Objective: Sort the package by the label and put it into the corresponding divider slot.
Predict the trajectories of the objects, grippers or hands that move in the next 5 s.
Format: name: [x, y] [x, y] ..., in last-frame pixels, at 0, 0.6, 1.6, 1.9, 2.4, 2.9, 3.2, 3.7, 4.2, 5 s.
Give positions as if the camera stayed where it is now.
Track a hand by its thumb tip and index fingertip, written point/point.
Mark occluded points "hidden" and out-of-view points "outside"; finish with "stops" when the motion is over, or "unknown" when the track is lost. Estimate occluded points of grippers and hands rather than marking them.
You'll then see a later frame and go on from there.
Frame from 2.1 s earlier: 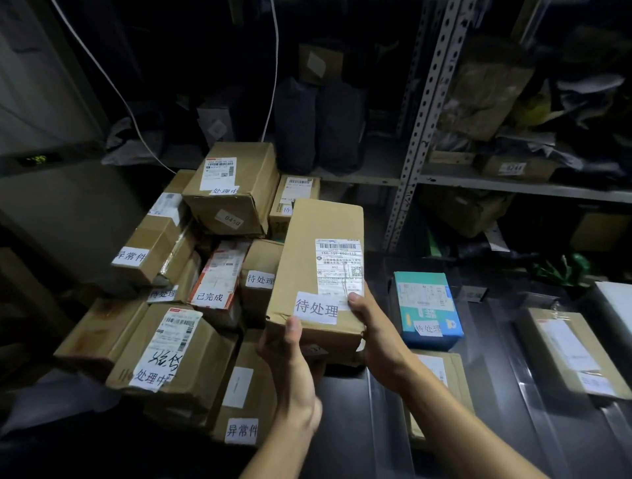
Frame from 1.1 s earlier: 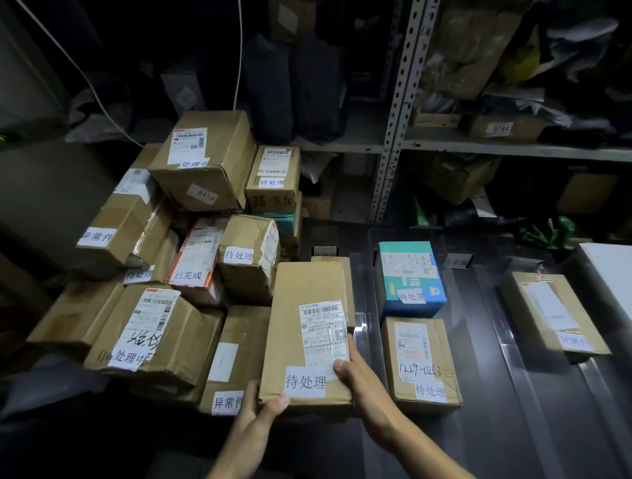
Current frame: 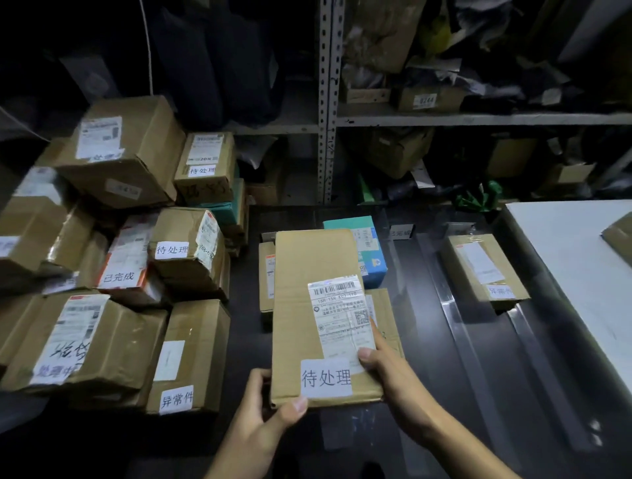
long tan cardboard box labeled 待处理: [322, 314] [378, 262] [359, 215] stops
small worn cardboard box labeled 待处理: [186, 245] [186, 245] [186, 245] [186, 245] [186, 245] [188, 239] [191, 238] [249, 277] [361, 321] [371, 316]
left hand: [302, 409]/[290, 380] [378, 326]/[358, 310] [359, 242]/[344, 243] [353, 233]/[321, 229] [227, 249]/[207, 234] [152, 239]/[140, 229] [162, 247]/[156, 235] [226, 297]/[220, 278] [347, 347]/[340, 329] [329, 304]/[324, 289]
right hand: [351, 350]/[344, 315] [417, 287]/[396, 269] [384, 222]/[372, 216] [387, 212]/[400, 196] [258, 225]/[261, 186] [185, 235]/[217, 232] [186, 247]/[191, 236] [250, 292]/[251, 277] [378, 341]/[369, 323] [370, 297]/[373, 283]

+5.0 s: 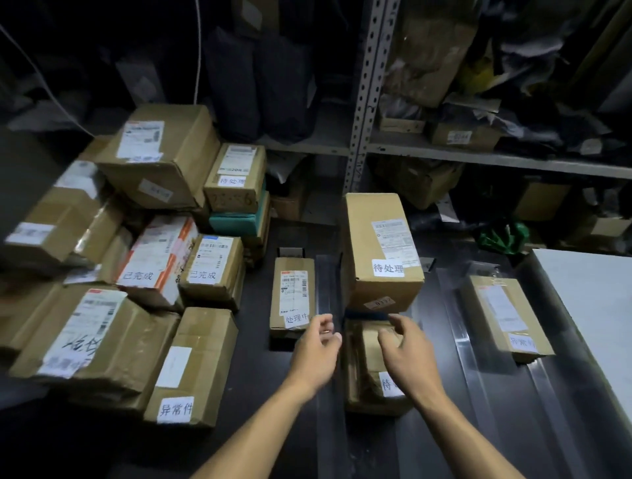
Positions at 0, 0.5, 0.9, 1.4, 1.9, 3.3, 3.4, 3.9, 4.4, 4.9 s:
small cardboard box with blue-marked label 已完成: [212, 264] [212, 264] [212, 260] [213, 264] [221, 269] [467, 325] [474, 318] [443, 280] [427, 287] [438, 281]
left hand: [338, 332]/[335, 315] [205, 275]/[205, 262] [199, 297]/[186, 281] [200, 295]/[174, 280] [200, 300]/[178, 288] [473, 346]/[454, 314] [477, 336]/[463, 307] [446, 290]/[443, 279] [436, 293]/[427, 285] [447, 279]/[438, 268]
right hand: [381, 331]/[385, 316] [226, 274]/[237, 268] [204, 268]/[228, 264] [207, 271]/[238, 268] [219, 274]/[226, 275] [513, 347]/[499, 332] [517, 337]/[502, 323] [467, 290]/[459, 287] [448, 295]/[445, 290] [462, 280]/[460, 272]

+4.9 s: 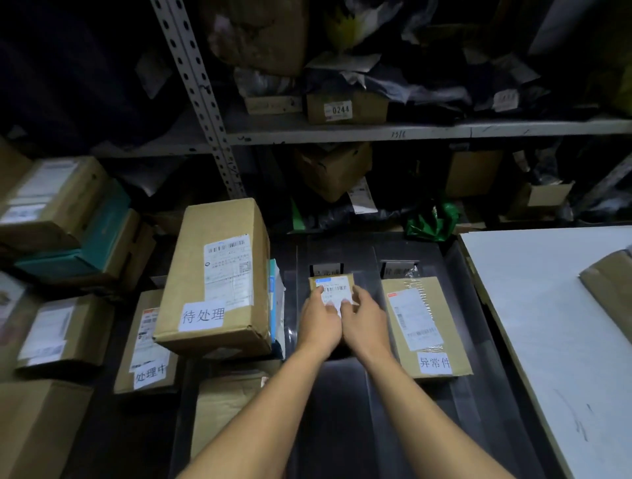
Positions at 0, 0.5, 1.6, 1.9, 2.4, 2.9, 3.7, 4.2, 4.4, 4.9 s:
small cardboard box with blue-marked label 已完成: [334, 298] [330, 315] stops
medium cardboard box labeled 待处理 and 20元: [47, 201] [47, 201] [52, 197] [47, 200] outside [9, 469] [225, 428] [241, 405] stops
left hand: [329, 303]/[324, 286] [104, 272]/[97, 244] outside outside outside outside outside/[159, 452] outside/[136, 442] outside/[90, 432] outside
right hand: [347, 302]/[351, 288] [121, 257]/[122, 220] [26, 209]/[72, 216] [33, 210]/[61, 213] outside/[8, 329] outside outside outside/[262, 452] outside/[204, 432] outside

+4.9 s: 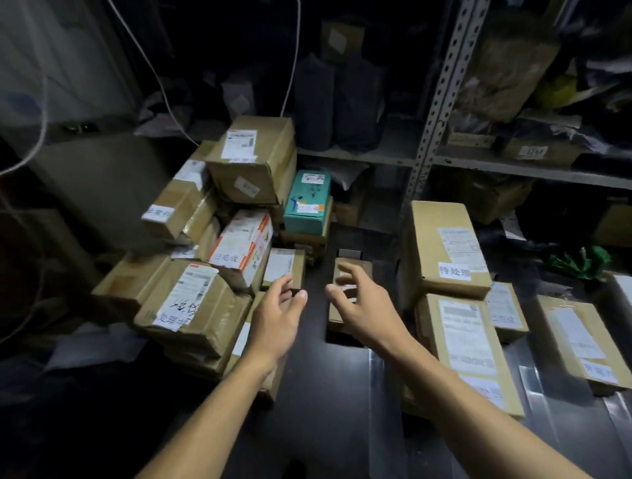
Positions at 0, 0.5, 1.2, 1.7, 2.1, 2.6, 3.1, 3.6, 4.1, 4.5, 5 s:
large cardboard box labeled 处理中: [252, 156] [252, 156] [253, 152] [285, 170] [324, 277] [338, 370] [347, 387] [343, 388] [343, 377] stops
dented cardboard box with handwriting labeled 处理中: [188, 301] [188, 301] [188, 301] [188, 301] [188, 301] [188, 301] [188, 301] [188, 301] [188, 301] [184, 299] [216, 295]
left hand: [303, 292]/[294, 273] [181, 213]/[181, 202] [216, 153]/[206, 139] [246, 178]/[242, 161] [281, 301]/[276, 277] [297, 416]/[296, 376] [305, 434]/[306, 395] [302, 412]/[296, 372] [187, 309]/[188, 293] [145, 320]/[135, 307] [178, 325]/[174, 307]
right hand: [325, 284]/[338, 259] [249, 198]/[264, 199] [264, 152]/[269, 156] [306, 178]/[298, 187] [350, 296]/[354, 307] [369, 396]/[382, 393] [375, 420]/[375, 415] [357, 400]/[362, 386] [232, 324]/[249, 306] [198, 306]/[215, 302] [246, 305]/[237, 295]

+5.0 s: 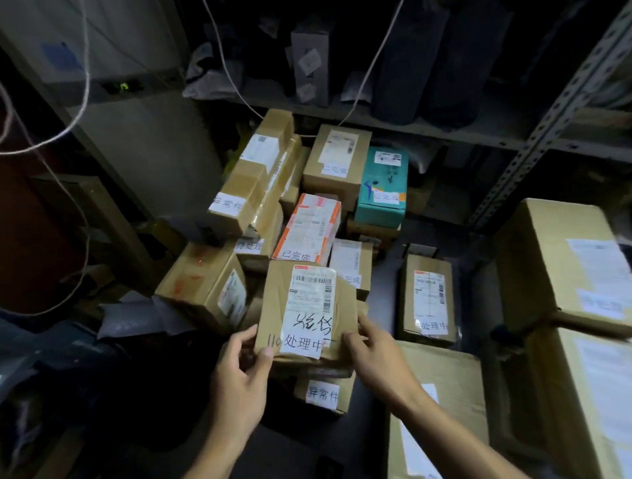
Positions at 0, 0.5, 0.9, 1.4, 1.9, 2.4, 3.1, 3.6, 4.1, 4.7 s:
dented cardboard box with handwriting labeled 处理中: [307, 313] [417, 294] [439, 315] [454, 282] [454, 275] stops
orange and white box labeled 已完成: [308, 230] [308, 230] [308, 230] [308, 230] [308, 230] [308, 230] [341, 231] [351, 258] [493, 258] outside
left hand: [269, 350]/[266, 330] [384, 323]/[382, 309] [403, 344]/[402, 330] [424, 304]/[421, 291] [428, 292]/[421, 277] [425, 289]/[409, 268] [333, 253]/[325, 239] [337, 283]/[337, 262] [468, 291]/[472, 261] outside
right hand: [349, 334]/[333, 317] [468, 306]/[451, 282] [489, 335]/[476, 311] [503, 296]/[486, 282] [488, 293]/[486, 283] [481, 271]/[492, 258] [361, 252]/[361, 247] [366, 286]/[371, 276] [518, 305]/[522, 287] outside

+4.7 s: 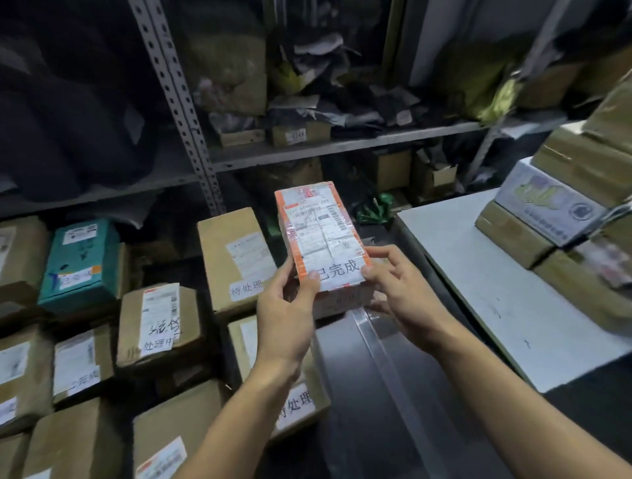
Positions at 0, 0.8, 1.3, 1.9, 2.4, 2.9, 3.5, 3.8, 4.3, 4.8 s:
orange and white box labeled 已完成: [322, 237] [359, 330] [351, 338] [356, 339] [352, 343] stops
teal box labeled 已完成: [79, 262] [79, 262] [79, 262] [79, 262] [79, 262] [79, 262] [88, 255] [85, 253] [137, 225] [328, 213]
left hand: [315, 271]/[313, 248] [359, 350]/[364, 345] [356, 355]/[346, 354] [361, 332]/[348, 322] [256, 261]/[244, 250] [21, 333]/[13, 328] [53, 292]/[57, 292] [49, 287]/[45, 291] [97, 274]/[84, 254] [329, 245]/[303, 231]
right hand: [361, 267]/[358, 255] [377, 350]/[367, 342] [362, 359]/[362, 344] [370, 320]/[366, 308] [265, 258]/[257, 244] [68, 310]/[82, 290] [88, 270]/[108, 274] [93, 260]/[103, 264] [148, 245]/[174, 234] [358, 233]/[361, 228]

